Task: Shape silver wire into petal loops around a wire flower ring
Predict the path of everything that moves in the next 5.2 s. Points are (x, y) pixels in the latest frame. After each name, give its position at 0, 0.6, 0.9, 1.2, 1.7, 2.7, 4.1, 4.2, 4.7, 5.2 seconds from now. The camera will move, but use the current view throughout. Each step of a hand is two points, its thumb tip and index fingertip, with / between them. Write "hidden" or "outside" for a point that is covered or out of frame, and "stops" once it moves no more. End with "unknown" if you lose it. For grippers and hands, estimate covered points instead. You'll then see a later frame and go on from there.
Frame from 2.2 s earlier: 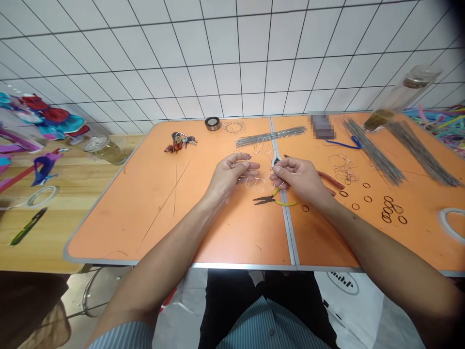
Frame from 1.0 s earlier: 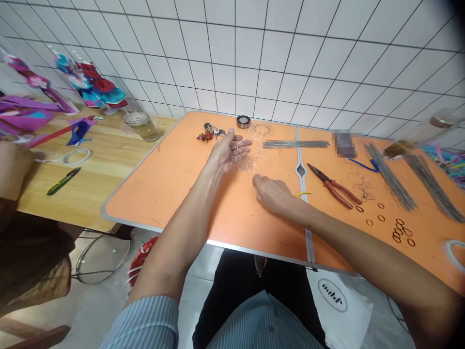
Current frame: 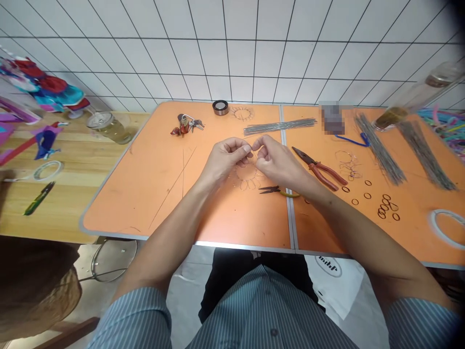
small yellow-handled pliers: (278, 190) (278, 190) (278, 190) (278, 190) (278, 190) (281, 193) (280, 167) stops
short thin silver wire piece: (253, 151) (249, 149) (246, 148) (246, 150) (256, 158) (232, 137) (262, 157) stops
left hand: (256, 146)/(251, 152) (249, 142)/(243, 146) (246, 139)/(241, 143) (244, 140)/(240, 141) (256, 152)/(250, 154) (232, 137)/(230, 137) (265, 157)/(261, 160) stops
right hand: (261, 162)/(253, 152) (254, 155)/(251, 150) (251, 159)/(250, 152) (252, 158)/(252, 154) (263, 161)/(258, 159) (288, 195)/(289, 198) (276, 168)/(275, 170) (277, 168)/(275, 170) stops

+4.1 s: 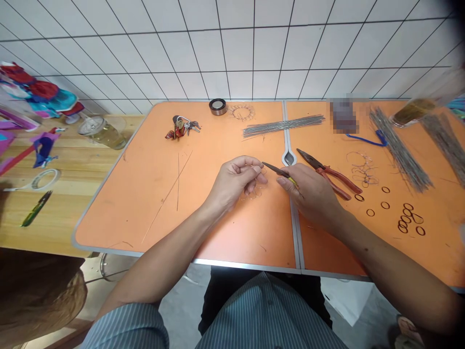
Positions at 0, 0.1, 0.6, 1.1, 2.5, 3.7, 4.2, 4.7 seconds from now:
right hand: (279, 177)/(277, 177) (279, 176)/(277, 178) (278, 177)/(278, 180) (278, 177)/(279, 181) (275, 177)/(272, 194) (274, 178)/(276, 196) (275, 181)/(291, 195) (276, 178)/(281, 189)

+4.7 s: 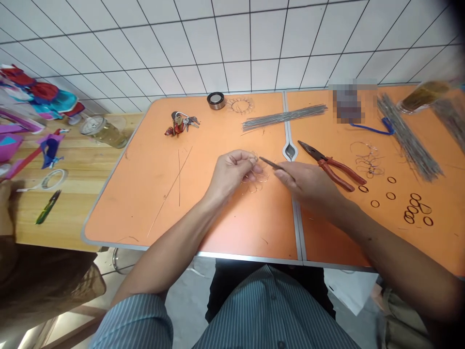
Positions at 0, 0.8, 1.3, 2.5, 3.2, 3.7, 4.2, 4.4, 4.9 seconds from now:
silver wire flower ring with petal loops: (251, 178) (251, 178) (251, 178) (244, 187) (245, 164) (244, 154) (244, 156) (244, 157) (247, 169)
small yellow-handled pliers: (278, 168) (278, 194) stops
short thin silver wire piece: (257, 158) (255, 158) (254, 158) (246, 166) (258, 137) (264, 129) (275, 119) (275, 118) (255, 134)
left hand: (257, 158)/(255, 161) (254, 146)/(248, 156) (236, 158)/(235, 160) (232, 173)/(233, 172) (240, 149)/(234, 152) (231, 142)/(229, 144) (231, 140)/(227, 144) (238, 143)/(234, 149) (247, 150)/(243, 151)
right hand: (277, 171)/(283, 181) (256, 167)/(251, 173) (257, 160)/(257, 160) (251, 168)/(250, 169) (258, 136)/(265, 139) (267, 128)/(269, 131) (278, 112)/(282, 116) (278, 110)/(282, 115) (257, 129)/(258, 136)

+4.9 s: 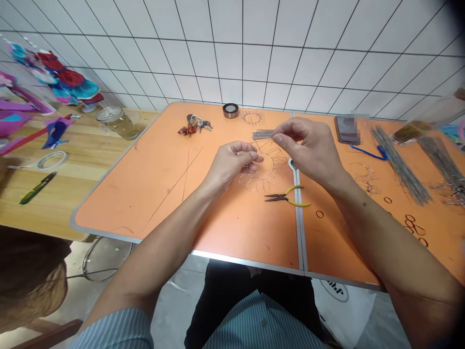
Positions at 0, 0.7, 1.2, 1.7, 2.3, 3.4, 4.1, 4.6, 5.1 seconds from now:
silver wire flower ring with petal loops: (262, 168) (261, 173) (263, 177) (264, 183) (264, 188) (261, 192) (262, 190) (260, 181) (256, 176)
short thin silver wire piece: (270, 140) (265, 147) (265, 153) (267, 155) (269, 154) (264, 159) (264, 158) (257, 154) (253, 147)
left hand: (259, 154)/(255, 154) (259, 159)/(257, 155) (260, 161)/(260, 159) (264, 167)/(264, 166) (274, 163)/(266, 169) (274, 168)/(266, 169) (271, 167)/(265, 168) (264, 150)/(255, 155) (258, 147)/(250, 150)
right hand: (273, 135)/(273, 141) (268, 141)/(265, 148) (267, 144)/(268, 154) (270, 146)/(271, 153) (263, 148)/(269, 154) (262, 154)/(267, 162) (264, 153)/(269, 161) (260, 148)/(271, 164) (284, 146)/(287, 159)

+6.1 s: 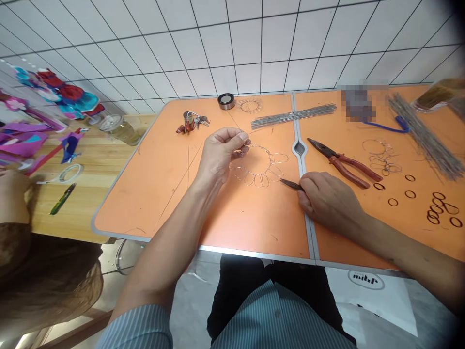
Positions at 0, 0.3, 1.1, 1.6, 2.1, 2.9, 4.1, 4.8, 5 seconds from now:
silver wire flower ring with petal loops: (259, 163) (258, 161) (268, 164) (271, 167) stops
small yellow-handled pliers: (296, 186) (316, 189) (278, 161) stops
left hand: (252, 134)/(244, 139) (248, 134)/(240, 141) (255, 129)/(246, 139) (261, 132)/(251, 142) stops
right hand: (303, 190)/(302, 193) (308, 188)/(309, 199) (276, 162)/(275, 164) (277, 161)/(276, 163) stops

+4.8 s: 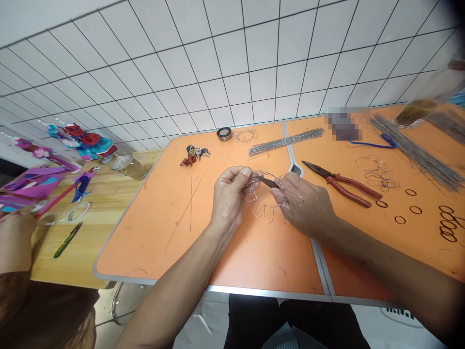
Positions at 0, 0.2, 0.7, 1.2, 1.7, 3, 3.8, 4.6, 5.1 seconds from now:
silver wire flower ring with petal loops: (270, 196) (270, 196) (271, 197) (271, 195) (262, 188) (285, 219) (279, 225) (282, 225) (287, 228)
small yellow-handled pliers: (275, 185) (274, 185) (275, 186) (275, 186) (278, 190) (285, 208) stops
short thin silver wire piece: hidden hidden hidden hidden hidden (287, 186) (285, 180) (283, 177) (280, 178)
left hand: (255, 166)/(248, 174) (255, 166)/(249, 174) (256, 168)/(250, 174) (257, 168)/(249, 175) (247, 163)/(241, 171) (287, 194)/(281, 196) (286, 195)/(285, 202) (295, 196)/(287, 197) (296, 199)/(284, 203)
right hand: (276, 187)/(278, 189) (276, 187)/(278, 188) (276, 187)/(278, 192) (277, 188)/(281, 198) (275, 191)/(276, 193) (280, 180)/(291, 181) (278, 189)/(287, 188) (276, 187)/(285, 187) (279, 192)/(286, 193)

